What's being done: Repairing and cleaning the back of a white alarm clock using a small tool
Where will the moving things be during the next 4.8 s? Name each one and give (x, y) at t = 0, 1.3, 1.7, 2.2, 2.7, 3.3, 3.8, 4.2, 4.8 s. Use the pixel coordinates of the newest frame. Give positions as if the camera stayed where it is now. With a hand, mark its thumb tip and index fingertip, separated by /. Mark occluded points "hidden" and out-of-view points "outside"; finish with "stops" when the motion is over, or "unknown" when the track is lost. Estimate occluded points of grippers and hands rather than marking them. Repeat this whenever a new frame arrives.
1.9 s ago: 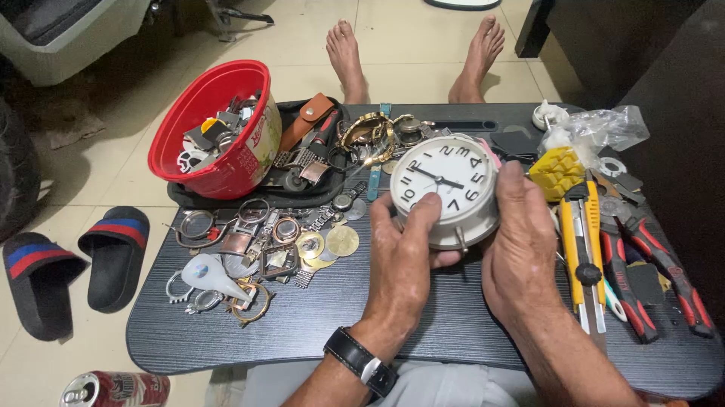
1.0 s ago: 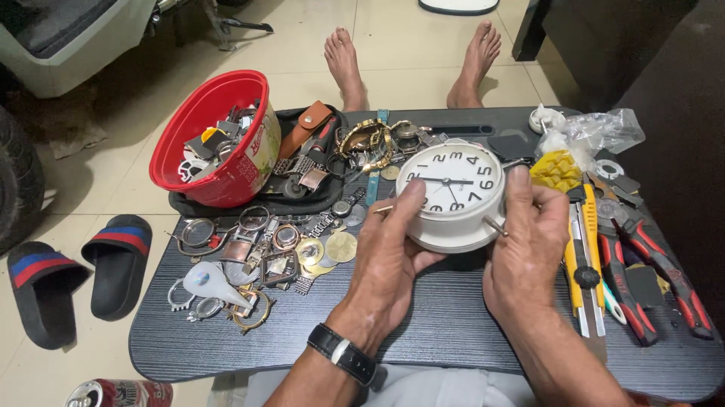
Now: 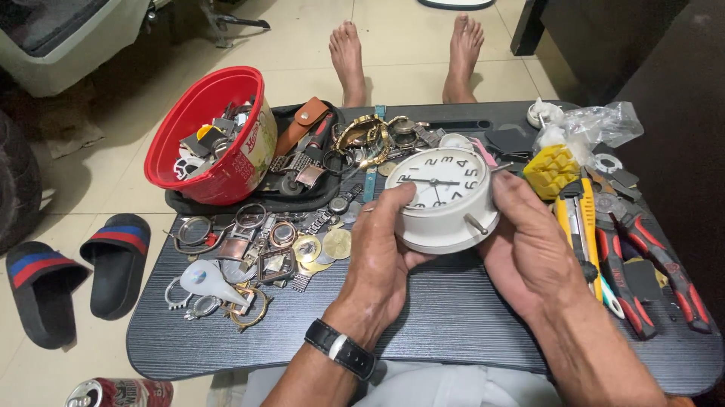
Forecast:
white alarm clock: (442, 198) (450, 204) (437, 193) (437, 193) (442, 196) (448, 184) (445, 200) (451, 200) (441, 195)
left hand: (404, 192)/(426, 189) (422, 204)/(402, 195) (405, 188)/(422, 191) (405, 190)/(410, 196) (411, 192)/(412, 199) (435, 209)/(407, 193) (425, 211)/(404, 189) (437, 209)/(420, 185) (427, 205)/(403, 187)
right hand: (501, 184)/(487, 174) (511, 178)/(484, 172) (494, 189)/(476, 167) (500, 187)/(481, 168) (504, 186)/(483, 173) (506, 193)/(498, 168) (502, 205)/(504, 162) (515, 197)/(507, 181) (504, 198)/(491, 188)

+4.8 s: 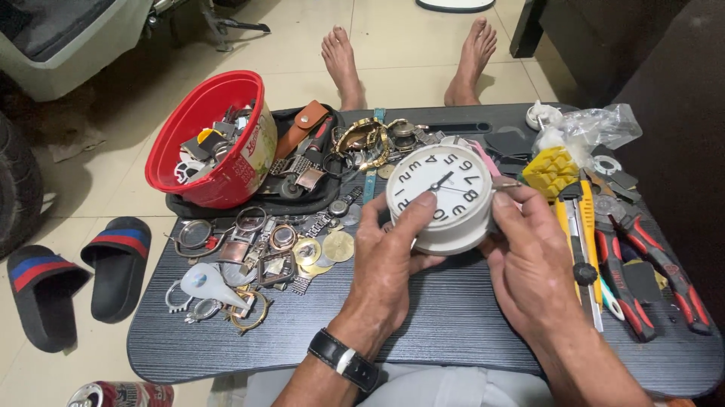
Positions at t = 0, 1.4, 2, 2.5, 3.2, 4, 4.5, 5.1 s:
white alarm clock: (441, 198) (430, 188) (423, 184) (420, 183) (432, 191) (421, 185) (440, 193) (445, 206)
left hand: (426, 209)/(403, 190) (424, 206)/(390, 183) (424, 202)/(383, 182) (411, 198)/(383, 183) (430, 208)/(387, 182) (414, 198)/(377, 184) (426, 207)/(389, 198) (429, 218)/(404, 191)
right hand: (504, 201)/(491, 191) (488, 197)/(477, 180) (469, 198)/(473, 181) (475, 197)/(477, 178) (489, 192)/(491, 171) (477, 196)/(472, 182) (503, 176)/(489, 184) (505, 189)/(509, 175)

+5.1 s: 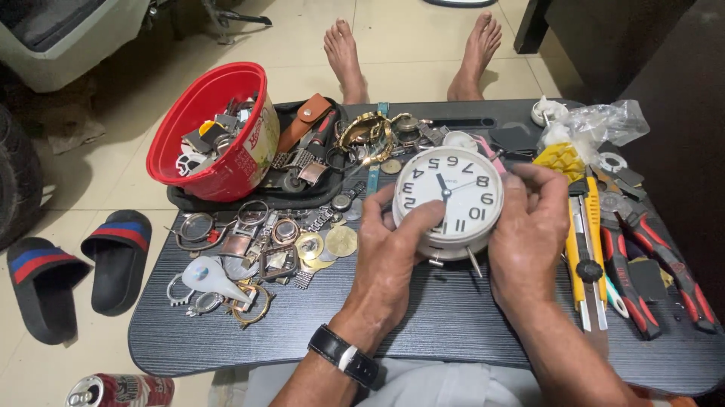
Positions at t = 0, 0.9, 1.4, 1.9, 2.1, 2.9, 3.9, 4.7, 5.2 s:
white alarm clock: (449, 201) (444, 195) (449, 203) (447, 194) (435, 189) (457, 207) (430, 193) (448, 197) (427, 179)
left hand: (433, 213)/(408, 186) (434, 193)/(397, 190) (423, 201)/(412, 189) (429, 191)/(397, 191) (410, 193)/(378, 179) (428, 206)/(433, 185) (394, 190)/(408, 184) (423, 199)/(406, 174) (417, 191)/(387, 180)
right hand: (510, 184)/(514, 170) (528, 175)/(510, 189) (507, 170)/(501, 170) (513, 171)/(498, 168) (492, 199)/(484, 174) (516, 166)/(493, 164) (482, 204)/(468, 168) (509, 168)/(496, 169) (491, 183)/(489, 167)

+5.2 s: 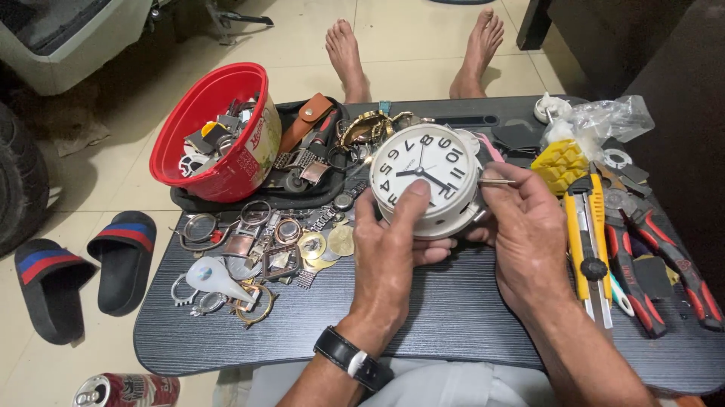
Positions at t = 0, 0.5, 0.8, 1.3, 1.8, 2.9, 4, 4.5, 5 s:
white alarm clock: (427, 181) (419, 181) (437, 192) (430, 190) (428, 188) (420, 183) (425, 184) (439, 181) (436, 185)
small dark sandpaper piece: (480, 200) (467, 196) (473, 192) (483, 187) (493, 181) (485, 179) (471, 192) hidden hidden
left hand: (417, 192)/(387, 182) (411, 193)/(382, 184) (426, 200)/(398, 190) (413, 196)/(402, 181) (400, 191)/(391, 191) (413, 200)/(378, 185) (406, 196)/(401, 187) (430, 204)/(408, 193) (434, 202)/(401, 202)
right hand: (491, 184)/(489, 168) (475, 195)/(477, 179) (500, 176)/(489, 171) (491, 190)/(473, 171) (501, 192)/(503, 198) (485, 188)/(478, 205) (484, 190)/(481, 193) (511, 172)/(489, 175) (501, 179)/(510, 187)

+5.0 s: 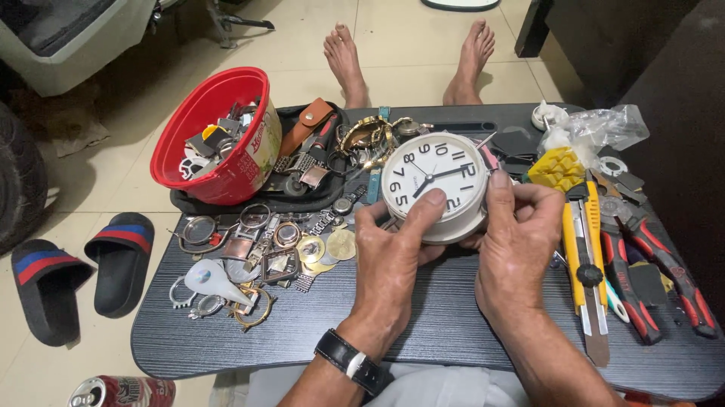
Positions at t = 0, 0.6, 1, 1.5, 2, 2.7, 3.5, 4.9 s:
white alarm clock: (436, 187) (423, 180) (425, 180) (417, 179) (411, 178) (430, 186) (429, 178) (424, 189)
left hand: (435, 204)/(401, 203) (430, 201)/(378, 190) (432, 201)/(381, 188) (416, 196)/(380, 188) (406, 193)/(375, 190) (410, 194)/(407, 198) (428, 204)/(406, 176) (398, 188)/(400, 195)
right hand: (501, 181)/(510, 189) (476, 196)/(467, 175) (467, 198)/(481, 175) (475, 206)/(467, 181) (476, 211)/(459, 194) (489, 185)/(463, 169) (488, 188)/(465, 170) (482, 190)/(470, 176)

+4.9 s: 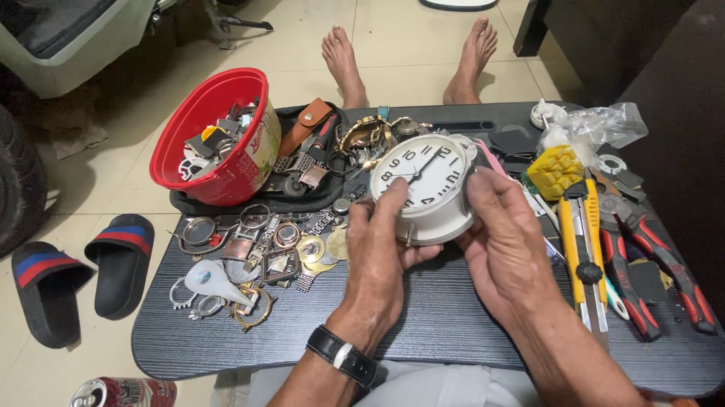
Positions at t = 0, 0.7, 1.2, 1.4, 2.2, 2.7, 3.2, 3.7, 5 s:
white alarm clock: (424, 189) (433, 192) (425, 188) (424, 188) (434, 195) (450, 211) (448, 215) (452, 212) (430, 188)
left hand: (397, 187)/(400, 194) (400, 192)/(399, 199) (393, 184)/(403, 193) (393, 185)/(396, 192) (402, 191)/(394, 193) (409, 202)/(412, 195) (410, 202)/(418, 197) (424, 205)/(414, 191) (414, 194)/(391, 184)
right hand: (482, 189)/(470, 175) (494, 179)/(466, 162) (468, 192)/(469, 164) (472, 190)/(467, 166) (490, 190)/(475, 163) (507, 177)/(476, 163) (493, 180)/(464, 169) (509, 173)/(477, 161) (470, 208)/(479, 174)

